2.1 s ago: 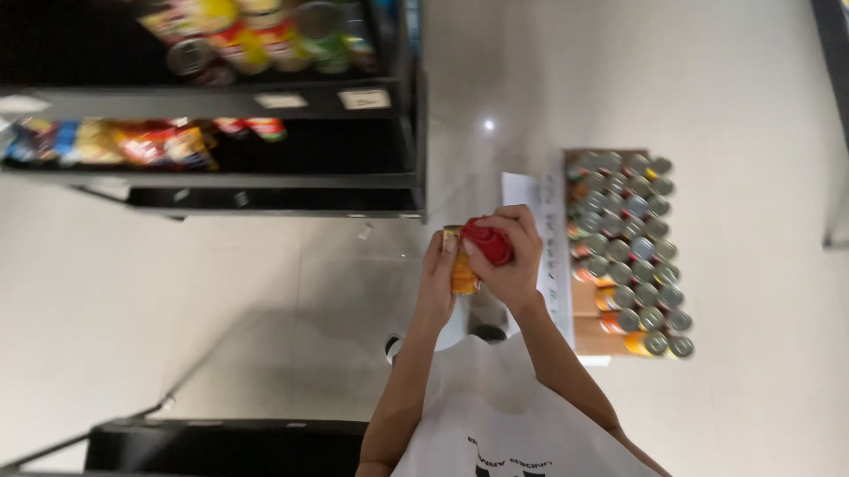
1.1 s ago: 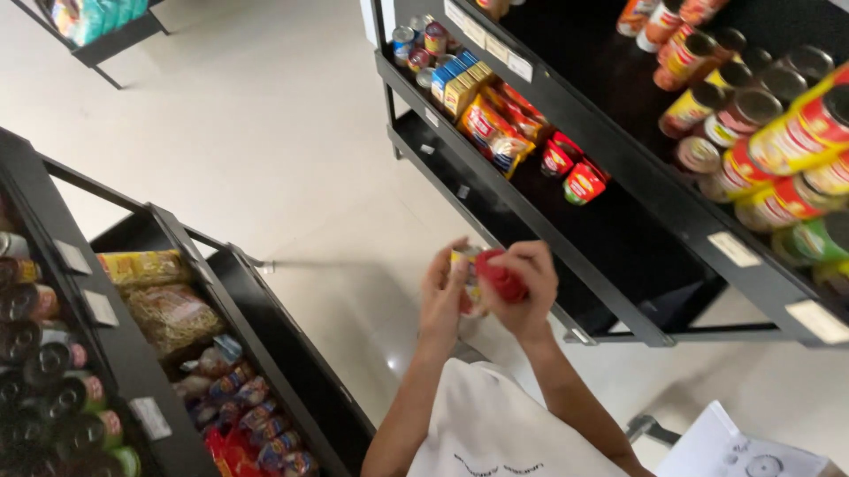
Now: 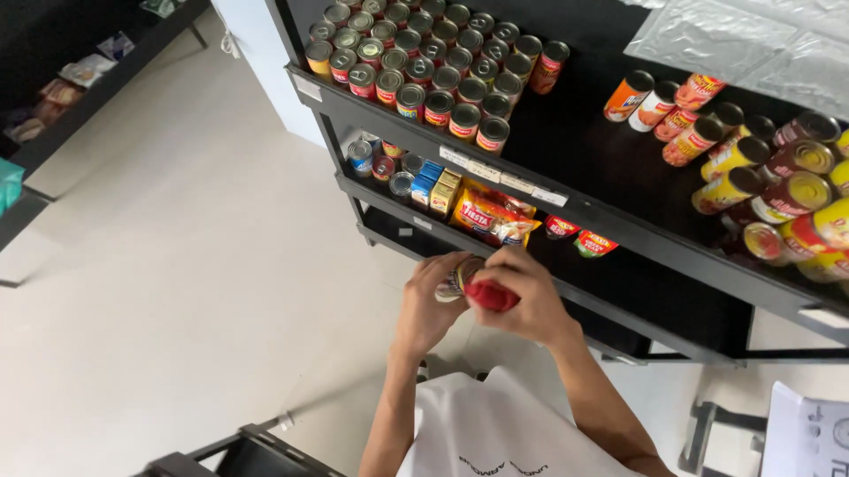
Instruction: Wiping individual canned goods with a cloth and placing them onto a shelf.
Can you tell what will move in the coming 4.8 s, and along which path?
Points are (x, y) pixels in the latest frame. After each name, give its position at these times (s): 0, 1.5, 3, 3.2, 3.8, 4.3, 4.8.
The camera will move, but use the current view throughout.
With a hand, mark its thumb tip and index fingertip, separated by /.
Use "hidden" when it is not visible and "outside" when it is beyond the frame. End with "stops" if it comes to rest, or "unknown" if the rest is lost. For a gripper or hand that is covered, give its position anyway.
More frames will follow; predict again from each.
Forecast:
red cloth: (491, 295) (603, 209) (845, 75) (844, 86) outside outside outside
yellow-label can: (458, 280) (543, 76) (607, 54) stops
left hand: (470, 296)/(465, 253) (553, 89)/(534, 31) outside/(783, 35) outside outside/(791, 13) (814, 12)/(815, 8) outside
right hand: (477, 297)/(483, 275) (584, 195)/(600, 183) outside outside outside outside outside

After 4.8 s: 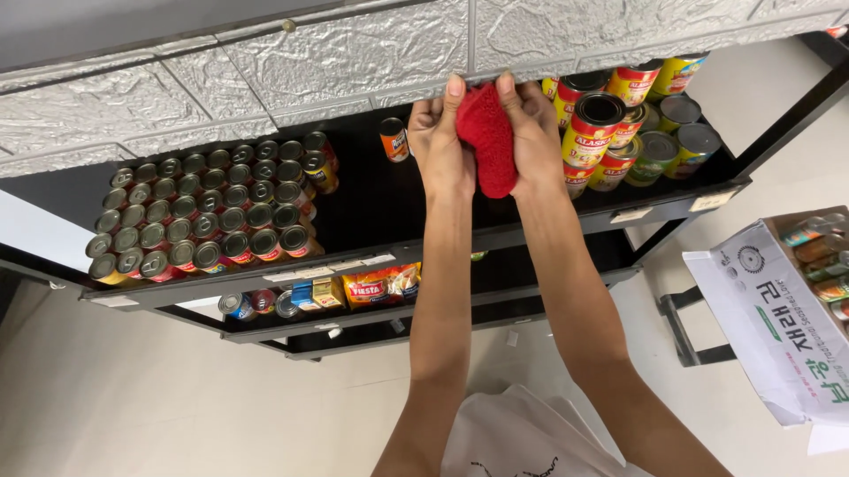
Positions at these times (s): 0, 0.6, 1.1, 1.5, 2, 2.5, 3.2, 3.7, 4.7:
red cloth: (488, 138) (556, 106) (557, 158) (589, 305) (812, 452) outside outside outside outside
orange-label can: hidden hidden hidden outside outside outside outside outside (535, 472)
left hand: (453, 82)/(452, 72) (357, 91)/(360, 98) (398, 149)/(407, 110) (574, 298)/(576, 278) (750, 440)/(776, 430) outside/(842, 459) outside outside (553, 462)/(523, 445)
right hand: (509, 78)/(494, 81) (593, 56)/(572, 56) (608, 105)/(570, 99) (578, 301)/(618, 290) (847, 457)/outside outside outside outside outside/(531, 469)

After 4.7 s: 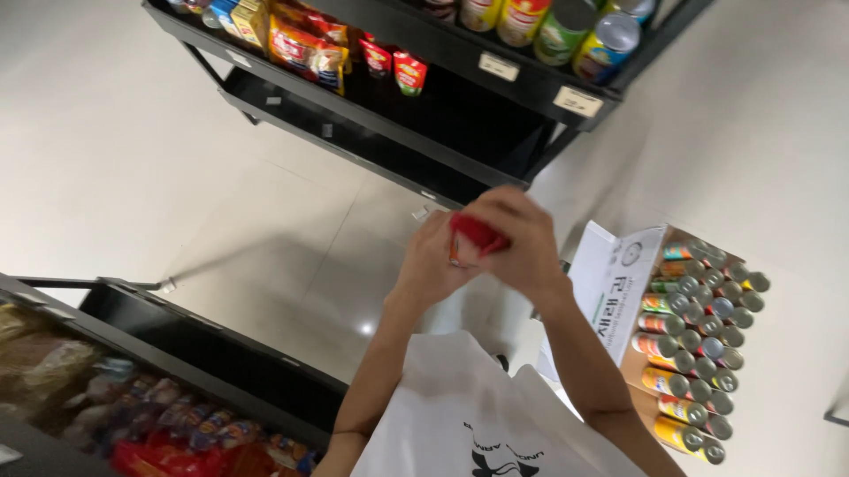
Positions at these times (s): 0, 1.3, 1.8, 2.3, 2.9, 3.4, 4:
red cloth: (478, 233) outside outside outside outside outside outside
orange-label can: (462, 248) outside outside outside outside outside outside
left hand: (479, 260)/(468, 222) outside outside outside outside outside outside
right hand: (463, 241)/(468, 209) outside outside outside outside outside outside

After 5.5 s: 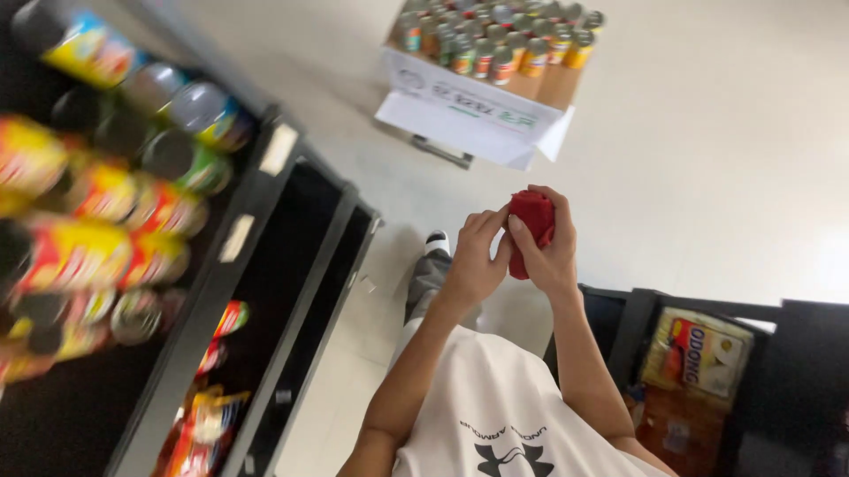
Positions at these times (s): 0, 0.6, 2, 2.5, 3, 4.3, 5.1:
red cloth: (529, 228) (668, 159) (525, 122) (418, 252) outside outside outside
yellow-label can: (578, 49) (578, 49) (480, 135) (371, 255) outside outside outside
left hand: (508, 235)/(511, 204) (602, 153)/(594, 126) (461, 139)/(467, 121) (351, 263)/(354, 249) outside outside outside
right hand: (515, 219)/(533, 188) (655, 144)/(674, 131) (515, 139)/(502, 113) (422, 272)/(396, 257) outside outside outside

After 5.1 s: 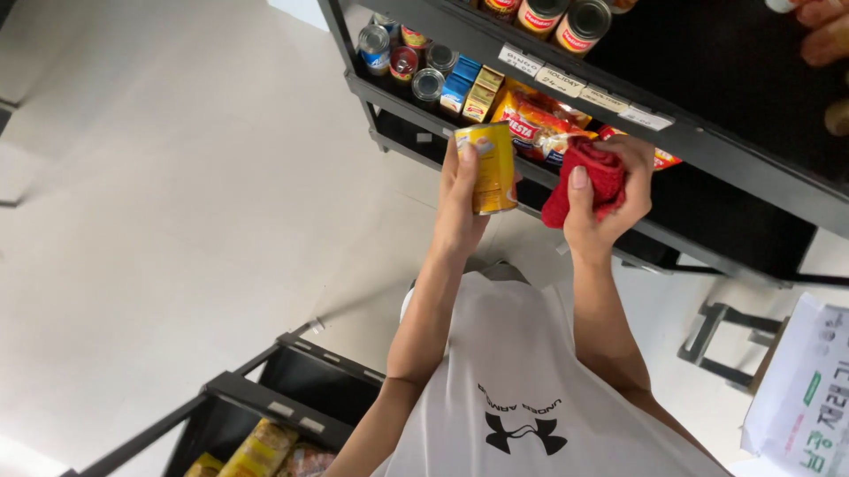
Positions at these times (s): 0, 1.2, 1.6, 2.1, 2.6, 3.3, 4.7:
red cloth: (584, 182) (655, 72) (607, 60) (615, 65) (678, 183) outside outside
yellow-label can: (487, 168) (611, 19) (584, 12) (574, 22) outside stops
yellow-label can: outside outside outside outside outside outside (793, 453)
left hand: (457, 146)/(486, 133) (634, 41)/outside (583, 27)/outside (553, 17)/outside (633, 143)/(656, 129) outside outside
right hand: (574, 168)/(600, 147) (645, 37)/(679, 18) (590, 35)/(615, 20) (597, 42)/(609, 34) (673, 157)/(697, 144) outside outside

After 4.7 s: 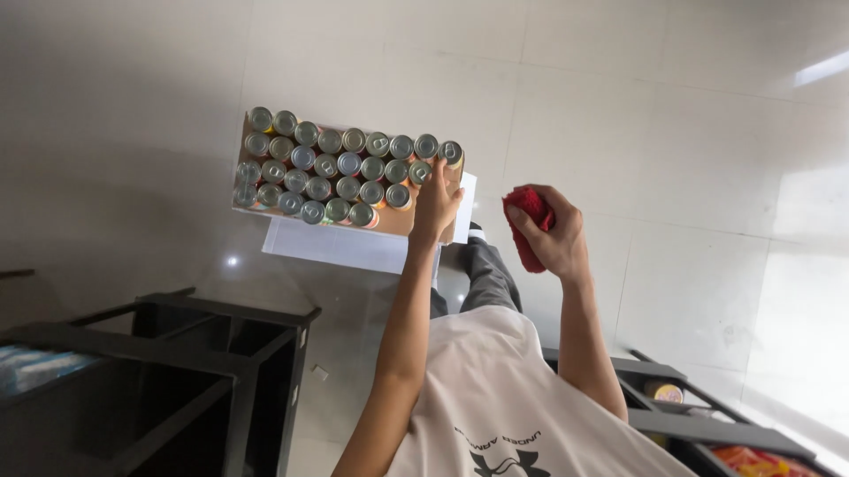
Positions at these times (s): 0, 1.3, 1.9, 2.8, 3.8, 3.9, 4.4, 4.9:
red cloth: (529, 224) (414, 175) (297, 367) outside outside outside outside outside
yellow-label can: (450, 156) (372, 190) (238, 442) outside outside outside outside outside
left hand: (464, 190)/(448, 160) (355, 183)/(359, 154) (236, 374)/(247, 344) outside outside outside outside outside
right hand: (512, 211)/(522, 192) (395, 188)/(385, 155) (305, 387)/(265, 389) outside outside outside outside outside

